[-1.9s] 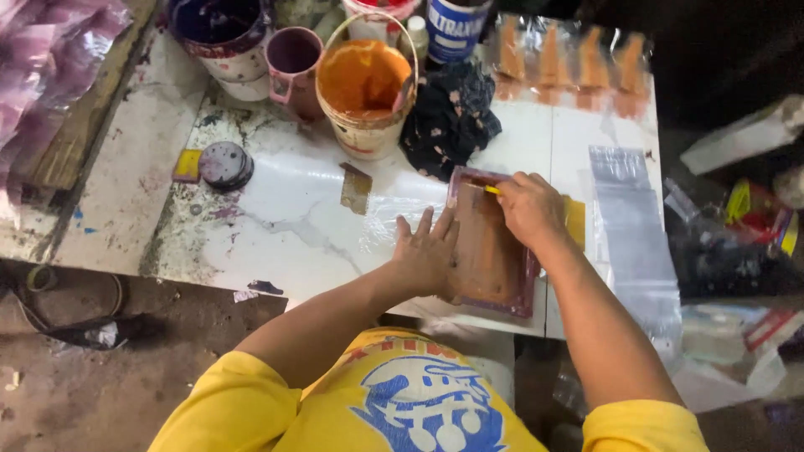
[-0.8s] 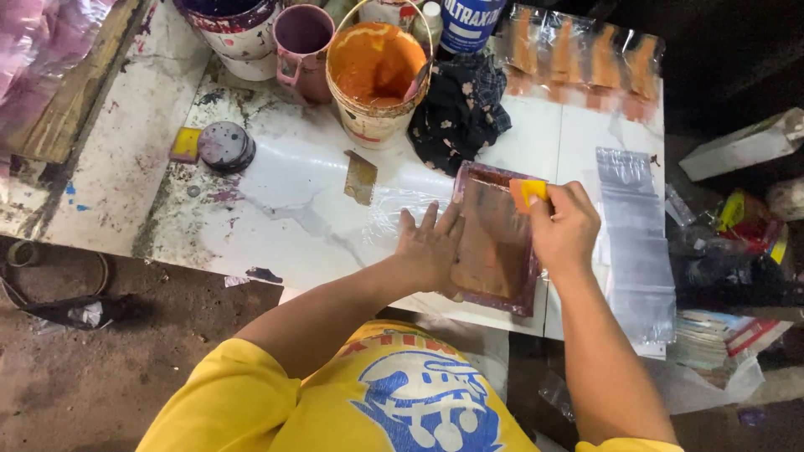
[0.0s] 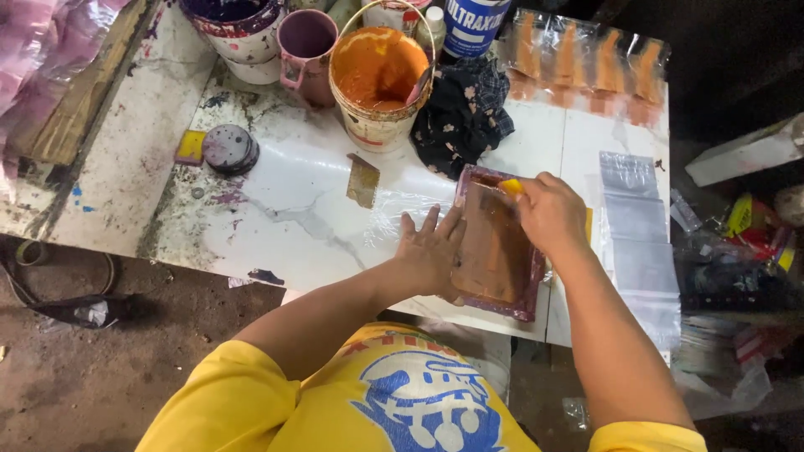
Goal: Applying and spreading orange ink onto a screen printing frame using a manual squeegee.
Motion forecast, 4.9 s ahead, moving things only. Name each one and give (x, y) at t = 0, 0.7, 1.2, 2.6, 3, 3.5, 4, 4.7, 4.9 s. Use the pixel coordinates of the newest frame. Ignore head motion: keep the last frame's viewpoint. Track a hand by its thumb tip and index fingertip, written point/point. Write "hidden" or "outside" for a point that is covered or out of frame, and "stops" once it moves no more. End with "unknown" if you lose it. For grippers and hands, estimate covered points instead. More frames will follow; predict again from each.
small yellow squeegee with orange ink: (510, 187) (486, 215) (485, 292) (495, 294) (498, 287) (536, 192) (523, 192) (512, 187) (507, 190)
right hand: (517, 196)/(517, 191) (495, 220)/(496, 221) (507, 296)/(508, 305) (505, 303)/(516, 308) (512, 289)/(512, 292) (542, 194)/(544, 190) (528, 197)/(531, 198) (524, 196)/(522, 193) (516, 199)/(515, 194)

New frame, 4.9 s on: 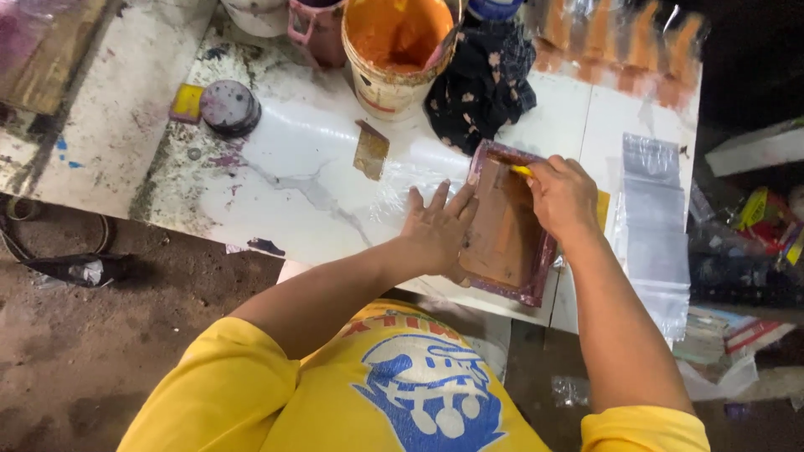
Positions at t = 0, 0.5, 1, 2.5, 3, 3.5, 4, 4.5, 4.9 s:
small yellow squeegee with orange ink: (521, 171) (490, 278) (506, 271) (518, 166) (487, 281) (511, 167) (477, 265) (528, 224) (536, 176)
right hand: (530, 180)/(529, 175) (507, 284)/(509, 288) (516, 266)/(521, 273) (527, 172)/(528, 170) (509, 296)/(504, 292) (519, 173)/(519, 169) (493, 273)/(496, 278) (536, 233)/(537, 226) (543, 183)/(545, 183)

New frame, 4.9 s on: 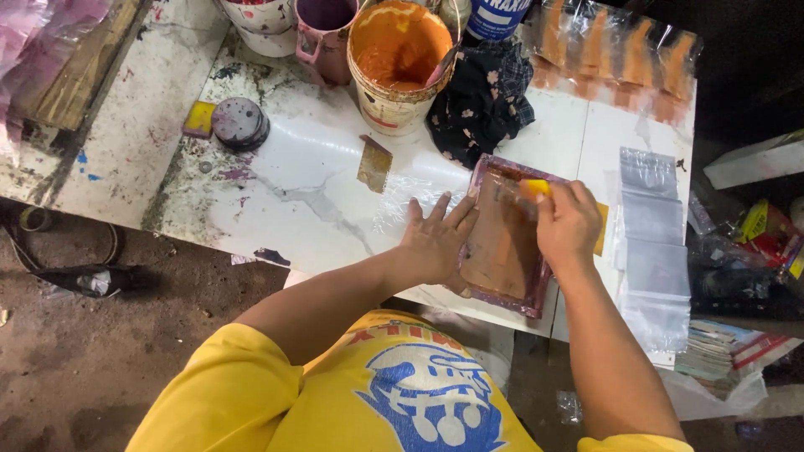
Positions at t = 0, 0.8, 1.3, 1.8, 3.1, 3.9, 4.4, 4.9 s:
small yellow squeegee with orange ink: (535, 188) (509, 178) (499, 268) (529, 197) (526, 185) (498, 288) (526, 207) (536, 193)
right hand: (542, 195)/(544, 195) (523, 184)/(518, 181) (511, 277)/(507, 276) (535, 207)/(540, 198) (533, 192)/(533, 188) (507, 292)/(522, 300) (529, 212)/(537, 210) (542, 201)/(545, 202)

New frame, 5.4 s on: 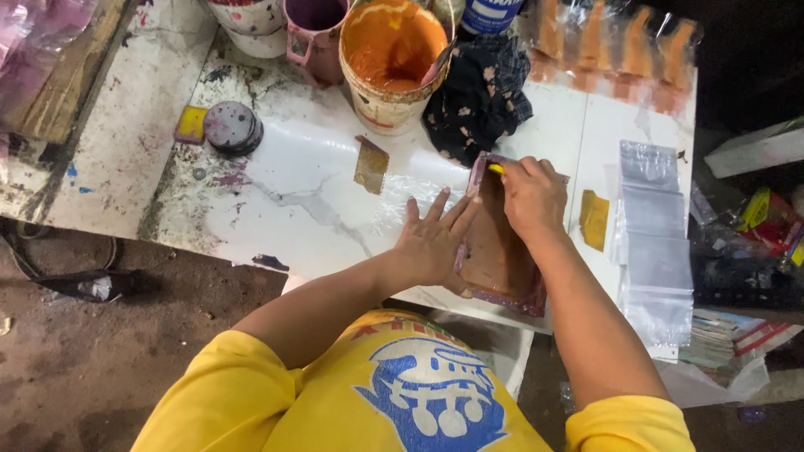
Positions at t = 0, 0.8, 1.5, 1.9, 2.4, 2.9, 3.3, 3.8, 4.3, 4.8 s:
small yellow squeegee with orange ink: (496, 168) (472, 275) (514, 239) (522, 188) (502, 289) (519, 181) (499, 265) (511, 173) (491, 266) (527, 205)
right hand: (502, 175)/(503, 169) (490, 282)/(483, 281) (522, 250)/(520, 245) (529, 196)/(529, 193) (509, 297)/(519, 304) (529, 190)/(526, 183) (507, 282)/(502, 276) (522, 181)/(521, 174) (498, 278)/(501, 277) (536, 217)/(535, 206)

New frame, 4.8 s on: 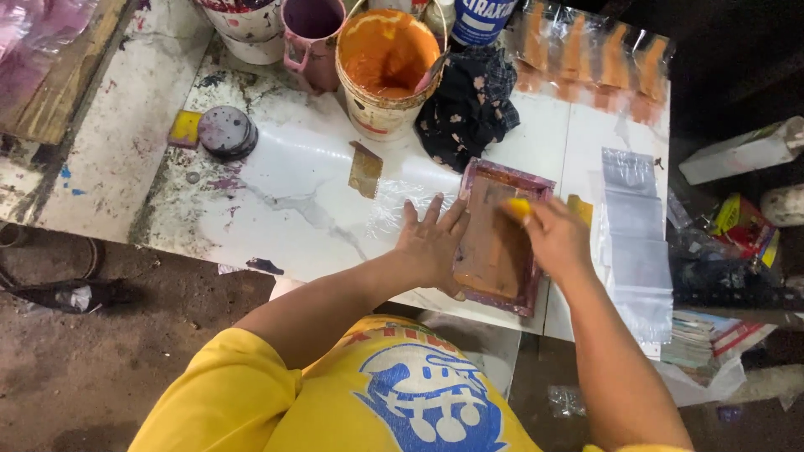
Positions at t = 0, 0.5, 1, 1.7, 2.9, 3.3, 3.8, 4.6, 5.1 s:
small yellow squeegee with orange ink: (516, 207) (493, 245) (499, 204) (470, 284) (525, 192) (518, 185) (490, 273) (512, 197) (502, 177)
right hand: (526, 219)/(524, 208) (506, 255)/(498, 252) (508, 215)/(509, 205) (491, 291)/(487, 295) (531, 200)/(534, 198) (524, 191)/(526, 185) (504, 287)/(504, 288) (515, 204)/(520, 200) (515, 186)/(513, 181)

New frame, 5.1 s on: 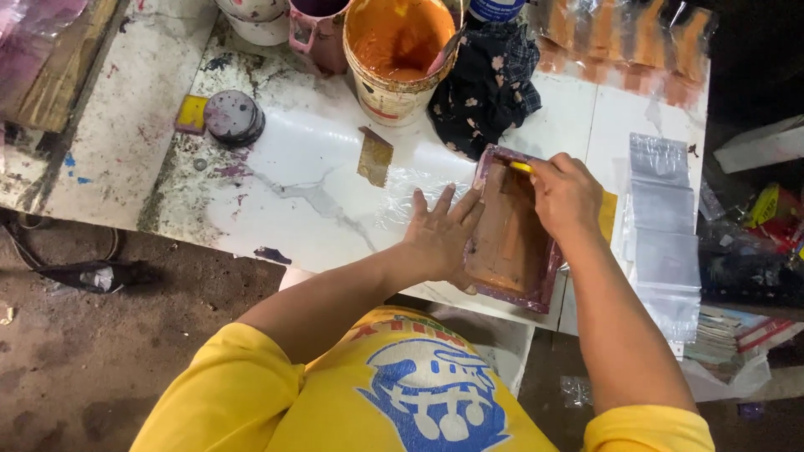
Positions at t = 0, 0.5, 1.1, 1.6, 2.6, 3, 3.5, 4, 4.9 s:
small yellow squeegee with orange ink: (520, 167) (496, 276) (537, 208) (527, 187) (510, 273) (524, 192) (528, 180) (498, 179) (491, 277)
right hand: (533, 177)/(532, 170) (517, 285)/(516, 292) (544, 213)/(547, 209) (533, 198)/(534, 193) (522, 285)/(519, 282) (530, 200)/(535, 192) (537, 189)/(537, 185) (507, 183)/(505, 181) (504, 284)/(512, 291)

